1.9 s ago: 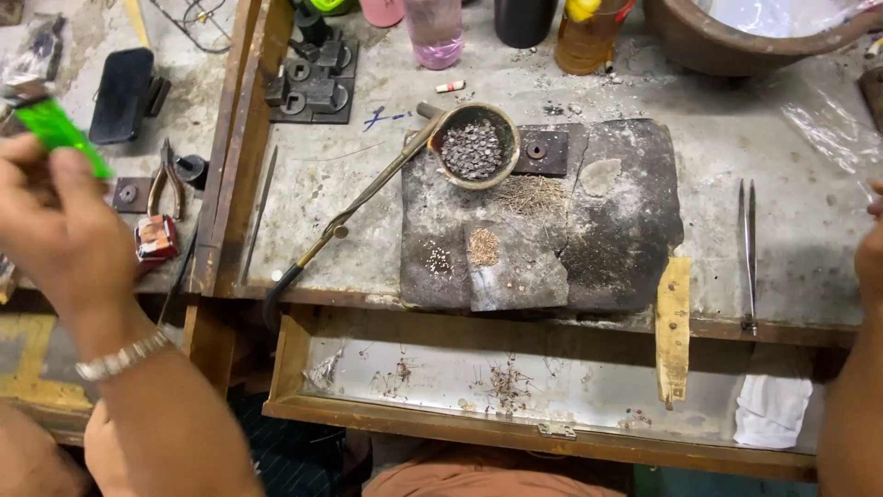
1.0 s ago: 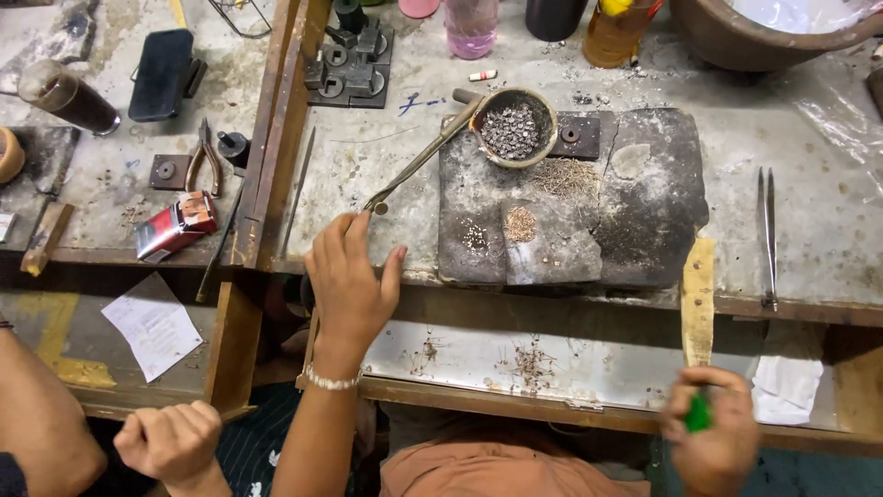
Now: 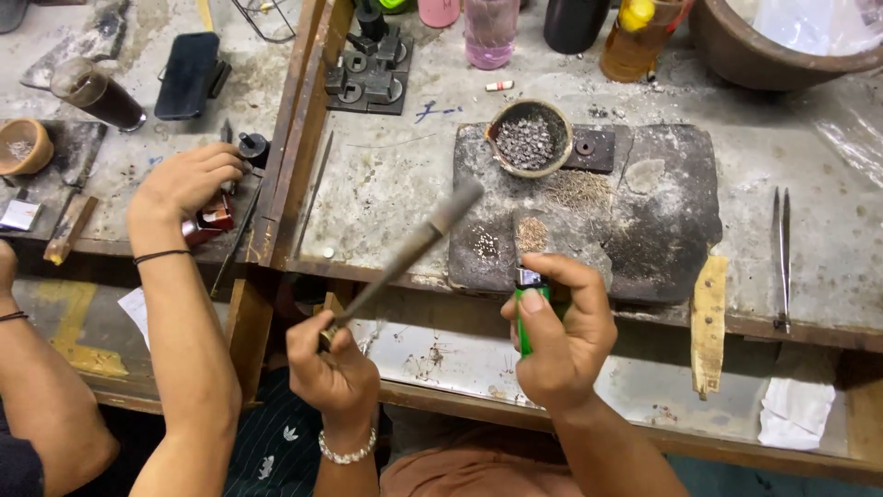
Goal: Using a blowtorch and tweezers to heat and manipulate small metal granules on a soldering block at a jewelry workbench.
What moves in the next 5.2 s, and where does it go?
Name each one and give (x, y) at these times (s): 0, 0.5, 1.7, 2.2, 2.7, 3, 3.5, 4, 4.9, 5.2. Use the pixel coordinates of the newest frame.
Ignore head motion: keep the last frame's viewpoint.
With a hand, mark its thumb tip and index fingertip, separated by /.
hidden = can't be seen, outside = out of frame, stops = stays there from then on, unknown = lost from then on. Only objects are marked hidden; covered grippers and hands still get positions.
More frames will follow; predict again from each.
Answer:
green lighter: (530, 306) (481, 281) (320, 200) stops
brass blowtorch: (403, 262) (412, 282) (372, 180) (392, 209) (380, 232) (404, 246) (421, 269) (420, 260) (421, 258) (425, 255)
steel tweezers: (782, 260) (782, 260) (804, 265) (812, 280) (819, 294) (698, 276) (692, 262) (705, 268) (706, 219) (712, 239)
left hand: (341, 335)/(326, 318) (337, 342)/(319, 323) (296, 251)/(286, 261) (305, 246)/(296, 263) (298, 257)/(298, 273) (319, 249)/(319, 275) (325, 253)/(327, 273) (336, 255)/(323, 267) (334, 255)/(322, 266) (338, 255)/(329, 264)
right hand: (533, 296)/(530, 265) (486, 284)/(490, 255) (804, 301)/(822, 308) unknown

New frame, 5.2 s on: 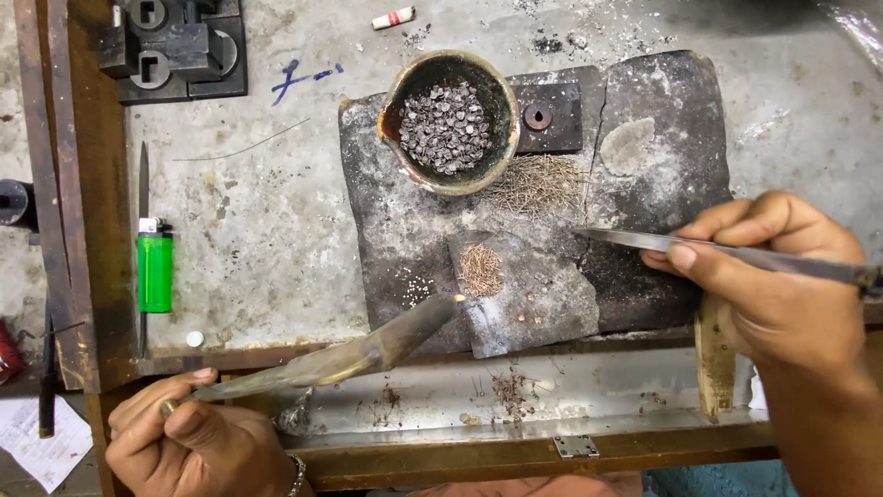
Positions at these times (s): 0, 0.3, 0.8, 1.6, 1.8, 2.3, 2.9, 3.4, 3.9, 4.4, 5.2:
brass blowtorch: (317, 367) (360, 355) (389, 348) (391, 361) (391, 360) (394, 371) (393, 382) stops
steel tweezers: (731, 257) (712, 295) (689, 345) (654, 358) (657, 357) (647, 359) stops
left hand: (171, 408)/(175, 401) (211, 394)/(205, 387) (251, 380)/(239, 372) (247, 382)/(235, 374) (249, 382)/(237, 374) (242, 389)/(231, 378) (236, 400)/(234, 383) (231, 401)/(233, 385) (236, 406)/(234, 388) (236, 403)/(240, 383) (245, 401)/(247, 387)
right hand: (678, 258)/(727, 250) (676, 286)/(727, 291) (655, 348)/(710, 347) (627, 356)/(669, 363) (629, 357)/(671, 365) (618, 360)/(654, 363) stops

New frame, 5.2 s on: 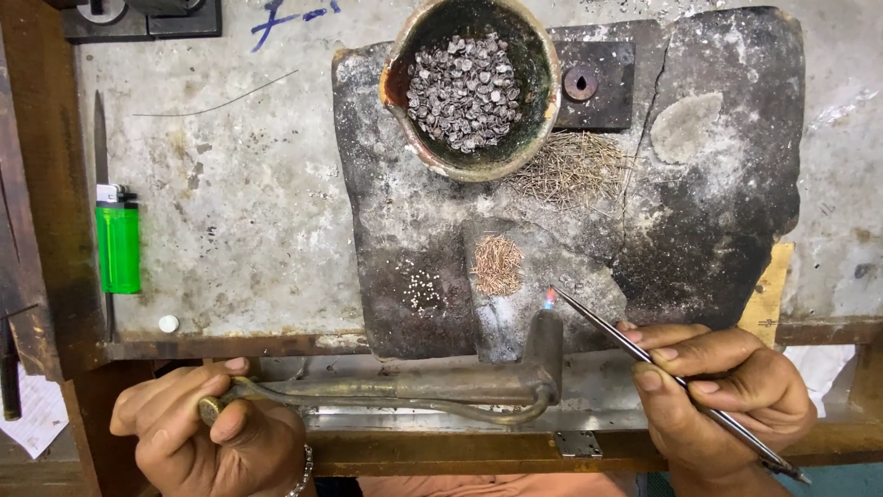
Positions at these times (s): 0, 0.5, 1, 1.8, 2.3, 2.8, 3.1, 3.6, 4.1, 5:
brass blowtorch: (397, 387) (393, 385) (352, 377) (345, 338) (350, 344) (352, 347) (353, 350) (354, 351) (373, 361) (392, 375)
steel tweezers: (680, 382) (680, 382) (681, 382) (645, 478) (789, 361) (793, 339) (789, 376) (769, 327) (742, 366) (701, 368)
left hand: (219, 413)/(226, 386) (214, 405)/(226, 381) (174, 414)/(171, 393) (160, 423)/(167, 401) (172, 412)/(176, 394) (173, 411)/(175, 392) (175, 412)/(175, 396) (176, 416)/(175, 399) (204, 404)/(195, 388) (218, 409)/(215, 382)
right hand: (646, 374)/(689, 392) (645, 376)/(696, 393) (647, 376)/(696, 391) (597, 467)/(634, 473) (724, 337)/(804, 361) (763, 361)/(831, 356) (758, 386)/(826, 373) (740, 311)/(809, 330) (710, 359)/(769, 368) (670, 364)/(725, 372)

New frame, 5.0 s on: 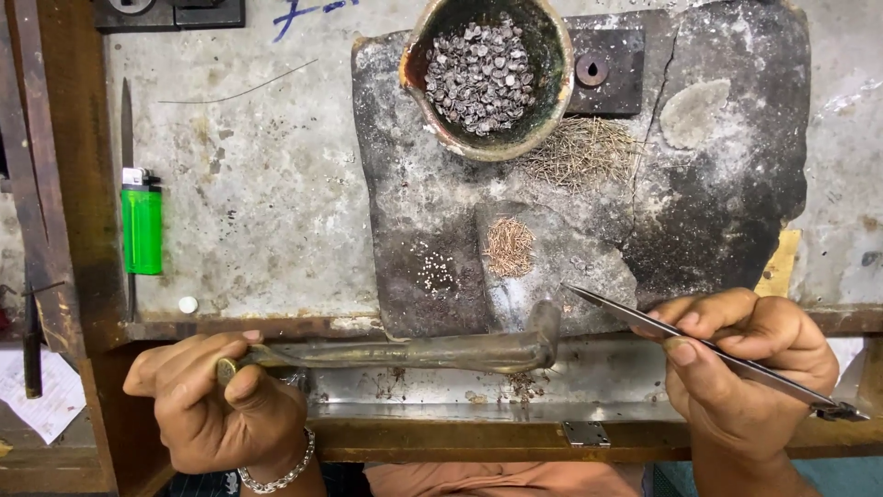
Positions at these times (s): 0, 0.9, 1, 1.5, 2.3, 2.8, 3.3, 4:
brass blowtorch: (407, 353) (402, 372) (404, 369) (401, 374) (403, 372) (377, 365) (365, 352) (369, 339)
steel tweezers: (711, 351) (703, 358) (705, 359) (703, 360) (704, 360) (703, 360) (643, 433) (808, 307)
left hand: (242, 378)/(237, 356) (232, 386)/(224, 359) (234, 383)/(228, 360) (230, 385)/(222, 367) (237, 381)/(229, 364) (202, 384)/(200, 363) (198, 385)/(191, 367) (201, 382)/(201, 368)
right hand: (681, 348)/(735, 354) (671, 353)/(727, 364) (672, 354)/(725, 363) (672, 356)/(725, 361) (670, 354)/(727, 362) (671, 358)/(726, 363) (590, 421)/(633, 437) (774, 286)/(837, 300)

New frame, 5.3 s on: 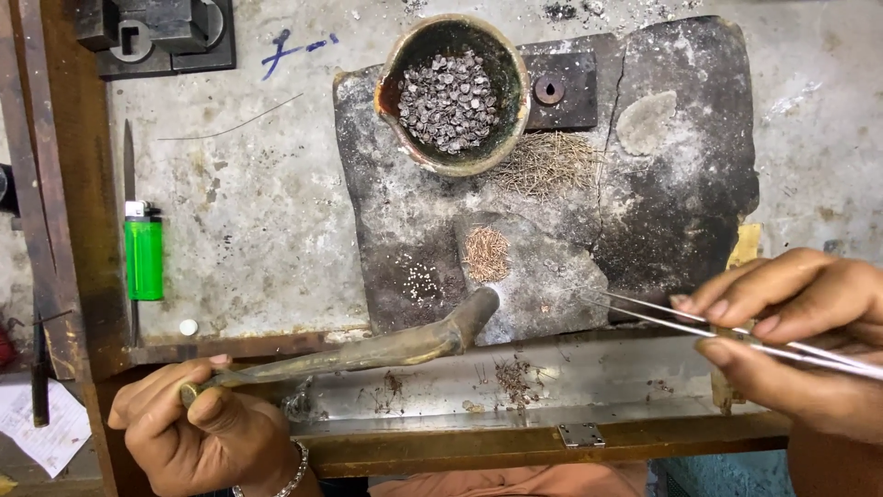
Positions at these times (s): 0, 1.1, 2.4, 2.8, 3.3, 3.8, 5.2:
brass blowtorch: (356, 355) (400, 347) (407, 356) stops
steel tweezers: (738, 335) (711, 352) (687, 349) stops
left hand: (200, 396)/(197, 381) (255, 371)/(248, 361) stops
right hand: (717, 352)/(769, 331) (680, 353)/(729, 350) (662, 354)/(709, 355) stops

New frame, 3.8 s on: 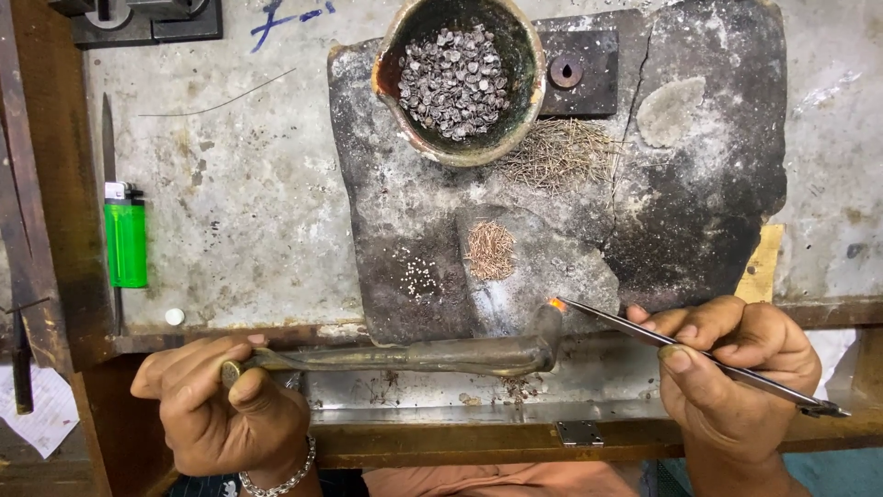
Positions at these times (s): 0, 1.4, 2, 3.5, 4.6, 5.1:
brass blowtorch: (407, 358) (404, 358) (361, 350) (336, 318) (344, 334) (348, 332)
steel tweezers: (704, 358) (703, 357) (704, 356) (702, 490) (733, 379) (711, 382)
left hand: (250, 379)/(240, 361) (247, 379)/(240, 360) (192, 388)/(190, 371) (167, 390)/(175, 370) (176, 388)/(180, 373) (180, 389)/(182, 374)
right hand: (676, 360)/(729, 365) (675, 358)/(730, 363) (676, 360)/(729, 363) (637, 476)/(679, 474) (694, 370)/(763, 370) (671, 377)/(746, 386)

